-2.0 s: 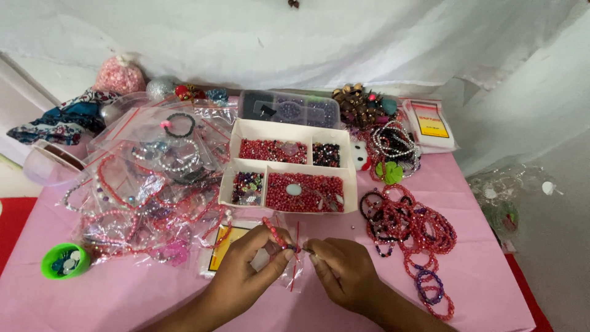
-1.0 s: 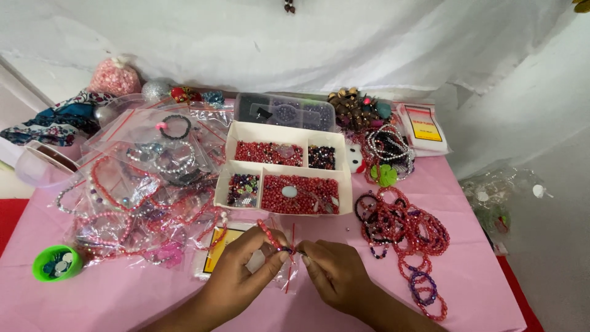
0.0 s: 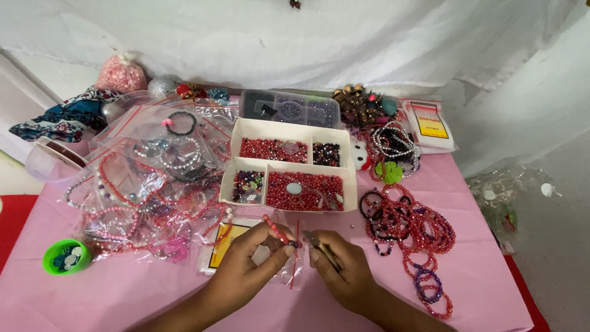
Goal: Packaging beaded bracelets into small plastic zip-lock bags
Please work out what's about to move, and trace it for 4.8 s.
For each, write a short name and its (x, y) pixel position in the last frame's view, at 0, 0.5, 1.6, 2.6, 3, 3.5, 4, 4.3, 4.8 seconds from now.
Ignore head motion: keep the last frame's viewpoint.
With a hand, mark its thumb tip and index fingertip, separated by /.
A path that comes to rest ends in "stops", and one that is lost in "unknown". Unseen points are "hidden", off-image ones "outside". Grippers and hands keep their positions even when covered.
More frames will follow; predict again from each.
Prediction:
red and purple beaded bracelet: (280, 233) (290, 246) (280, 249) (284, 250) stops
thread snips: (324, 251) (333, 240) (316, 250) stops
right hand: (313, 253)/(305, 239) (322, 244)/(312, 235) (299, 256)/(305, 259) (315, 251)/(314, 242) stops

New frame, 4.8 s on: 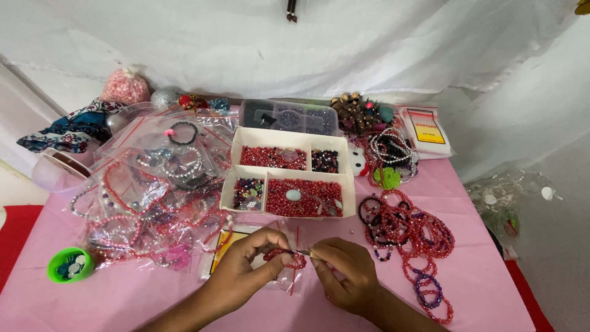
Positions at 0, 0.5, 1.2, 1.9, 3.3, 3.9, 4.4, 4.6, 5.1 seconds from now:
thread snips: (315, 255) (313, 251) (321, 259) (324, 257) (320, 260) (319, 262) (317, 262) (317, 260) (328, 261)

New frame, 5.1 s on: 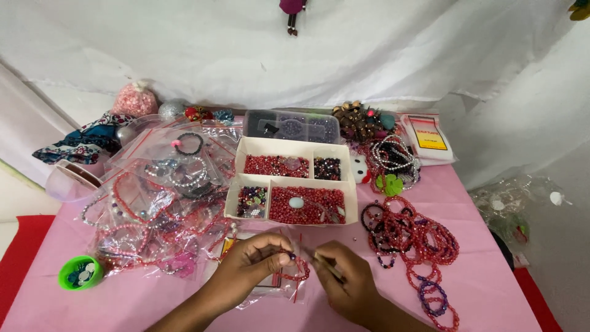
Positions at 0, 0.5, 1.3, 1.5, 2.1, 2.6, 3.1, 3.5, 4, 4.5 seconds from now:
red and purple beaded bracelet: (293, 267) (284, 246) (331, 230) (327, 238) (315, 239) (317, 254) (303, 274) (294, 257) (320, 246) (297, 299)
thread snips: (327, 267) (362, 257) (376, 265) stops
small clear zip-lock bag: (269, 277) (269, 277) (274, 257) (277, 257) (284, 262) (283, 270) (286, 277) (287, 260) (311, 242) (298, 276)
left hand: (289, 258)/(295, 253) (276, 238)/(282, 230) (273, 259)/(275, 229) (279, 251)/(284, 237) (284, 259)/(292, 258) (285, 258)/(286, 253) (288, 259)/(287, 257) (280, 239)/(272, 245) (295, 283)/(293, 268) (292, 251)/(293, 251)
right hand: (316, 264)/(315, 261) (334, 255)/(334, 246) (335, 226)/(326, 223) (333, 230)/(321, 223) (331, 239)/(317, 229) (321, 240)/(306, 235) (310, 251)/(305, 246) (308, 253)/(299, 245) (341, 225)/(332, 229) (313, 257)/(317, 264)

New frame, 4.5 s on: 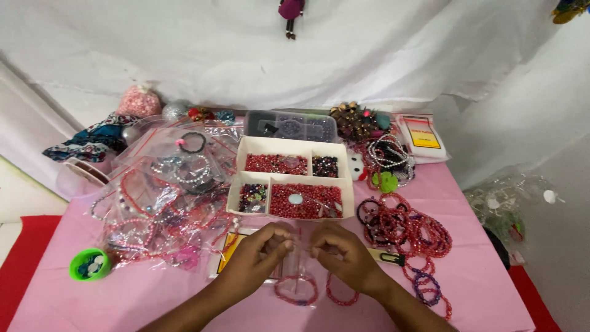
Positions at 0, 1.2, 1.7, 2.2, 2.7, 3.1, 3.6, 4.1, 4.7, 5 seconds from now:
red and purple beaded bracelet: (296, 290) hidden (190, 157) stops
thread snips: (371, 255) (371, 255) (371, 255) (371, 255) (371, 255) (371, 255) (333, 243) (331, 232) (346, 268) (335, 247)
red beaded bracelet: (343, 287) (343, 287) (343, 287) (343, 287) (322, 259) (317, 235) (295, 238) (296, 255) (298, 263) (298, 265)
small clear zip-lock bag: (297, 269) (187, 186) (190, 155) stops
left hand: (291, 245)/(292, 245) (182, 179)/(184, 181) (145, 109)/(130, 98) (200, 157)/(194, 133) (302, 238)/(307, 205) (300, 241)/(307, 244) (289, 236)/(297, 241) (293, 246)/(292, 252) (300, 256)/(303, 255) (302, 257)/(304, 257)
right hand: (311, 250)/(315, 256) (339, 223)/(337, 227) (327, 223)/(325, 229) (332, 259)/(331, 249) (335, 253)/(333, 253) (333, 225)/(331, 227) (326, 245)/(327, 233) (331, 242)/(319, 228) (324, 258)/(324, 243) (324, 251)/(324, 251)

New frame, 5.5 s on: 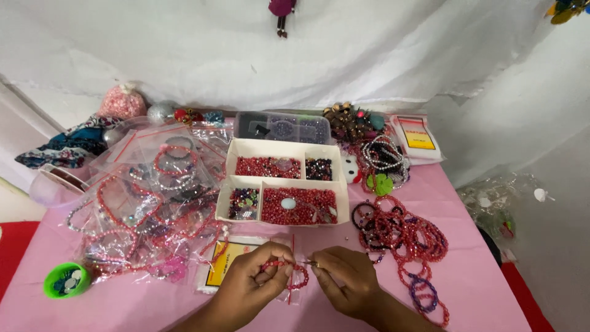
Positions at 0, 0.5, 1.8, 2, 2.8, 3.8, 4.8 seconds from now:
thread snips: (318, 266) (319, 268) (320, 272) (318, 274) (318, 274) (322, 274) (336, 264)
red beaded bracelet: (287, 275) (288, 277) (287, 276) (285, 276) (286, 277) (287, 278) (298, 270)
right hand: (316, 268)/(311, 259) (316, 272)/(315, 264) (318, 275)/(315, 269) (315, 279)/(313, 269) (315, 280)/(310, 269) (312, 276)/(309, 267) (313, 262)/(309, 260)

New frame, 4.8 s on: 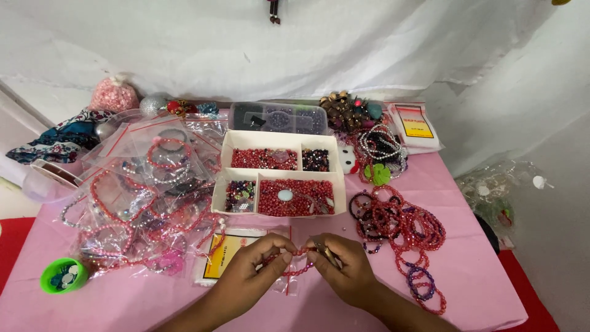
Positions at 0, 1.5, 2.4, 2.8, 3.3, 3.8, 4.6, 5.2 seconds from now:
red beaded bracelet: (294, 261) (348, 229) (319, 260) hidden hidden hidden (341, 229) (329, 242)
small clear zip-lock bag: hidden hidden hidden hidden (286, 260) (284, 248) (291, 209) (302, 236)
pack of zip-lock bags with yellow label: (242, 258) (248, 260) (251, 253) (254, 257) (256, 260) (251, 254) (251, 259) (251, 259)
left hand: (289, 254)/(296, 255) (278, 300)/(288, 235) (279, 289)/(280, 221) (278, 294)/(282, 222) (279, 295)/(289, 231) (275, 285)/(281, 223) (257, 221)/(228, 195) (282, 253)/(275, 264)
right hand: (310, 253)/(306, 251) (344, 213)/(341, 216) (301, 260)/(290, 245) (300, 266)/(281, 257) (297, 270)/(291, 261) (299, 255)/(295, 251) (324, 224)/(320, 228) (307, 244)/(314, 250)

